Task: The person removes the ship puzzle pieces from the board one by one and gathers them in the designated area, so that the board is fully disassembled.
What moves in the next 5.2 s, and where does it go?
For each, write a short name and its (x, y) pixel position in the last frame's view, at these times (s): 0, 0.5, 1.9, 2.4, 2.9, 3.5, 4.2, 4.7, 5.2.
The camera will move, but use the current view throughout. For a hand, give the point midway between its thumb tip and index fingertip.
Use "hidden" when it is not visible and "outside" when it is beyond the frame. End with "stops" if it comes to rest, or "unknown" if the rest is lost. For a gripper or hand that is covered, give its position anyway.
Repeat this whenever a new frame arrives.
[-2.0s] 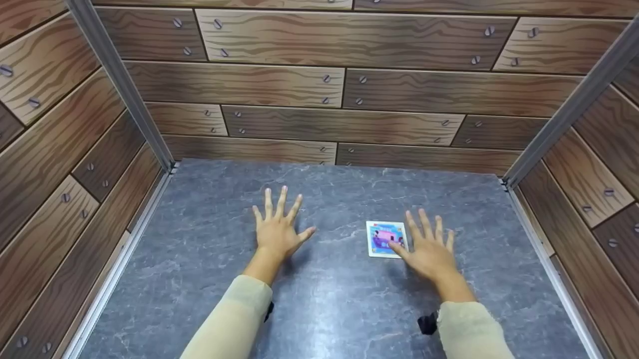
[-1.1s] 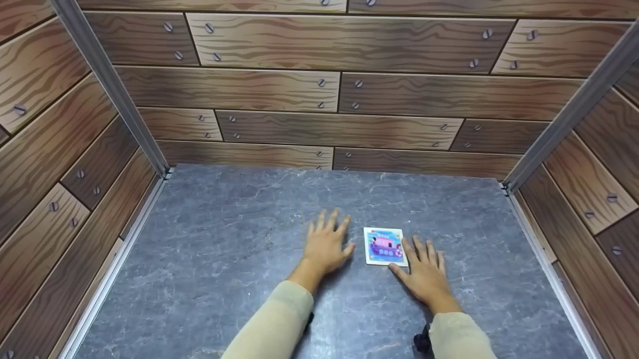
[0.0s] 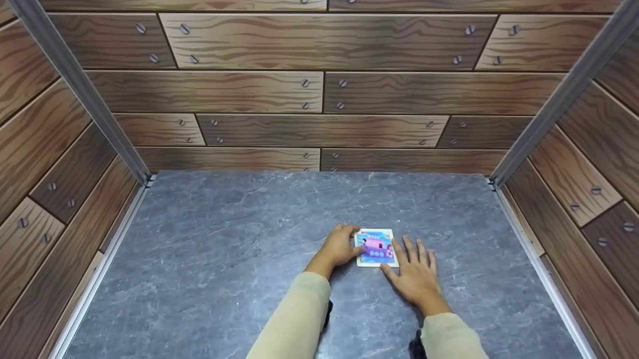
blue and white corner puzzle piece: (363, 237) (364, 237) (364, 237) (364, 236) (364, 236) (362, 235) (357, 235) (323, 237) (281, 245)
left hand: (370, 241) (371, 242) (375, 238) (375, 239) (375, 240) (370, 240) (364, 238) (331, 240) (293, 249)

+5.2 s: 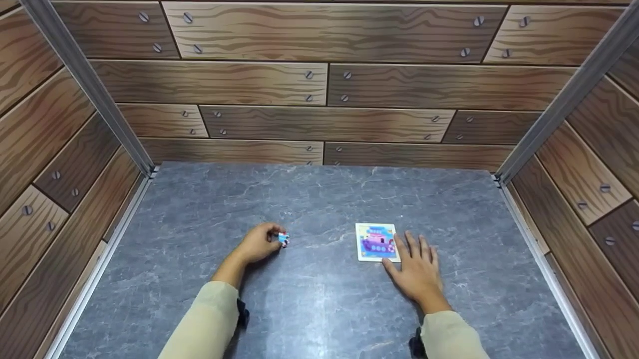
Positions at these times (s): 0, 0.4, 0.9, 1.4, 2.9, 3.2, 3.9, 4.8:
left hand: (294, 242) (291, 242) (290, 241) (290, 238) (342, 223) (370, 234) (379, 238) (380, 238)

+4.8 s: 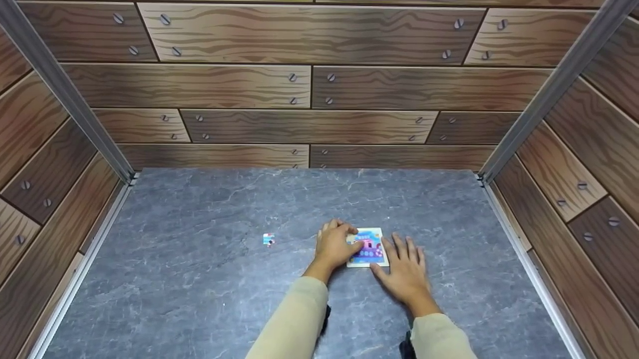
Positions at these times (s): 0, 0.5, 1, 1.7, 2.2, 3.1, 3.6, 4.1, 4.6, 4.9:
blue and pink edge puzzle piece: (365, 236) (364, 235) (356, 233) (344, 237) (310, 237) (294, 236) stops
left hand: (368, 241) (368, 240) (361, 235) (351, 242) (318, 239) (303, 239) stops

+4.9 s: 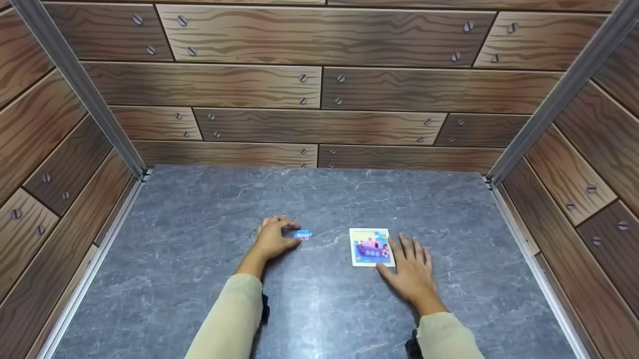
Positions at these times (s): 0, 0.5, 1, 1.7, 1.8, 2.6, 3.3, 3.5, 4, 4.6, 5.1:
left hand: (310, 238) (309, 231) (366, 234) (381, 243) stops

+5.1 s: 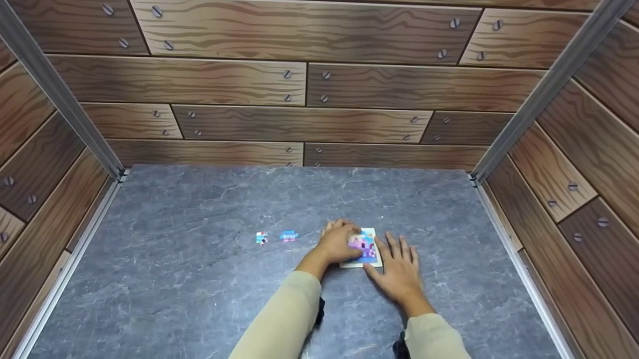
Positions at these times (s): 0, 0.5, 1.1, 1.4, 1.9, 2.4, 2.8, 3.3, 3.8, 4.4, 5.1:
light blue corner puzzle piece: (368, 236) (368, 236) (368, 236) (368, 236) (368, 236) (368, 236) (368, 235) (369, 234) (361, 229) (321, 230) (313, 235)
left hand: (369, 246) (368, 235) (371, 234) (371, 234) (371, 235) (371, 240) (372, 239) (376, 236) (368, 230) (331, 232) (320, 236)

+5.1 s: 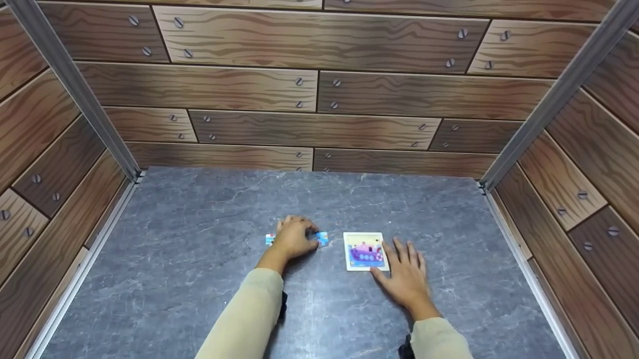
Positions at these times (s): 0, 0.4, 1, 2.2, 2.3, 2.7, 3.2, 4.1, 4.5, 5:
purple and pink puzzle piece: (355, 252) (355, 252) (355, 252) (355, 252) (355, 252) (355, 253) (354, 252) (354, 253) (351, 254) (338, 258)
left hand: (328, 240) (328, 240) (340, 235) (366, 257) (366, 257) (365, 257) (367, 257) (360, 254) (359, 255) (346, 260)

